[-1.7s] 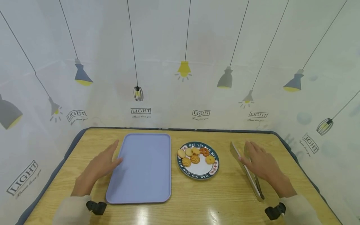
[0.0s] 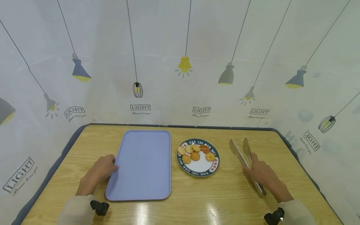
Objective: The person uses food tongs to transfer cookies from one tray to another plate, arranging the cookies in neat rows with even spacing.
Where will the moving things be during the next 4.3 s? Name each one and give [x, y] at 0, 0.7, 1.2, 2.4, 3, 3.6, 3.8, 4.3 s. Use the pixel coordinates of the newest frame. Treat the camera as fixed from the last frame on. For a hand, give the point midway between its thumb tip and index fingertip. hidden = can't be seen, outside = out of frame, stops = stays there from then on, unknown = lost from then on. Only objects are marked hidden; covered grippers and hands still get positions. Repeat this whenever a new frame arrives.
metal food tongs: [248, 164] [240, 151] [221, 152] [211, 151] [211, 148] [212, 144] [213, 144] [216, 144]
flower-shaped golden cookie: [196, 148] [196, 148] [196, 148] [196, 148] [197, 142] [199, 141] stops
right hand: [245, 157] [239, 150] [223, 153] [212, 152] [213, 150] [215, 148] stops

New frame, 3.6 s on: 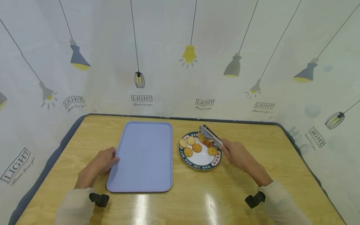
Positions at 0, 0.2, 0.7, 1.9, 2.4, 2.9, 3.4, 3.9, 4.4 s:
metal food tongs: [216, 139] [217, 139] [220, 139] [218, 145] [210, 142] [193, 141] [177, 139] [178, 139] [187, 135]
flower-shaped golden cookie: [201, 136] [202, 136] [204, 137] [200, 137] [191, 133] [172, 133] [159, 133] stops
right hand: [218, 143] [219, 143] [221, 143] [216, 144] [208, 140] [192, 139] [177, 138] [177, 140] [187, 140]

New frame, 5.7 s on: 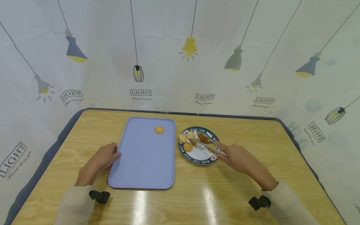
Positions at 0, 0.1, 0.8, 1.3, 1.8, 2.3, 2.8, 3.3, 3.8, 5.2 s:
metal food tongs: [212, 146] [211, 145] [212, 145] [206, 138] [191, 132] [177, 130] [168, 133] [162, 133] [164, 133] [181, 134]
orange swirl cookie: [195, 142] [195, 142] [195, 141] [191, 134] [175, 126] [162, 125] [154, 128] [148, 129] stops
right hand: [215, 147] [214, 148] [215, 147] [210, 139] [194, 132] [180, 131] [171, 132] [165, 133] [167, 133] [183, 134]

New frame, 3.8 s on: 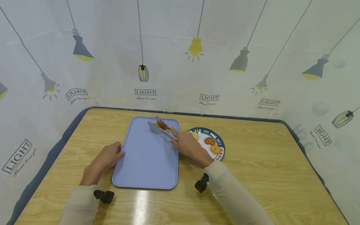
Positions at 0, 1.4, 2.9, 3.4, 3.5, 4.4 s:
metal food tongs: [168, 133] [185, 134] [203, 143] [201, 139] [199, 137] [171, 130]
pale round cookie: hidden hidden [188, 138] [186, 133] [184, 132] [154, 123]
right hand: [171, 133] [187, 134] [205, 144] [203, 139] [201, 138] [173, 130]

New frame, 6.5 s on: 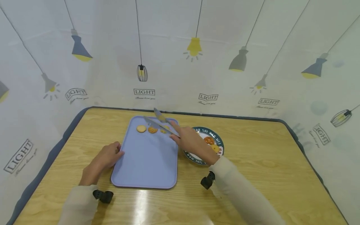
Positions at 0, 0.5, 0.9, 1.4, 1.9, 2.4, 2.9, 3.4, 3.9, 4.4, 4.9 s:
metal food tongs: [168, 128] [182, 132] [197, 135] [207, 140] [208, 140] [208, 140] [202, 140] [190, 141] [178, 144] [177, 145] [178, 142]
pale round cookie: [196, 135] [196, 135] [196, 135] [196, 135] [196, 135] [195, 134] [187, 132] [174, 135] [164, 138] [163, 140] [163, 142]
right hand: [171, 128] [185, 133] [200, 137] [210, 142] [212, 143] [212, 143] [204, 142] [192, 142] [183, 145] stops

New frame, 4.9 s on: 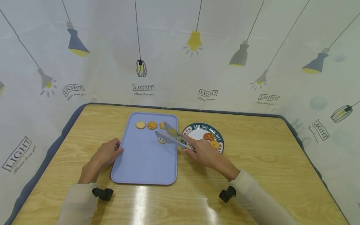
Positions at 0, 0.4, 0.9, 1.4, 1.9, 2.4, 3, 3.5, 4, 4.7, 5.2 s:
metal food tongs: [178, 139] [191, 138] [203, 141] [208, 147] [208, 147] [208, 145] [200, 142] [189, 140] [175, 140] [167, 141] [163, 141]
orange swirl cookie: [193, 143] [193, 143] [193, 143] [193, 143] [194, 142] [193, 139] [185, 135] [174, 134] [161, 135] [152, 136] [149, 137]
right hand: [183, 141] [194, 140] [207, 143] [212, 149] [212, 148] [211, 146] [204, 144] [193, 142] [181, 141] [172, 142] [168, 142]

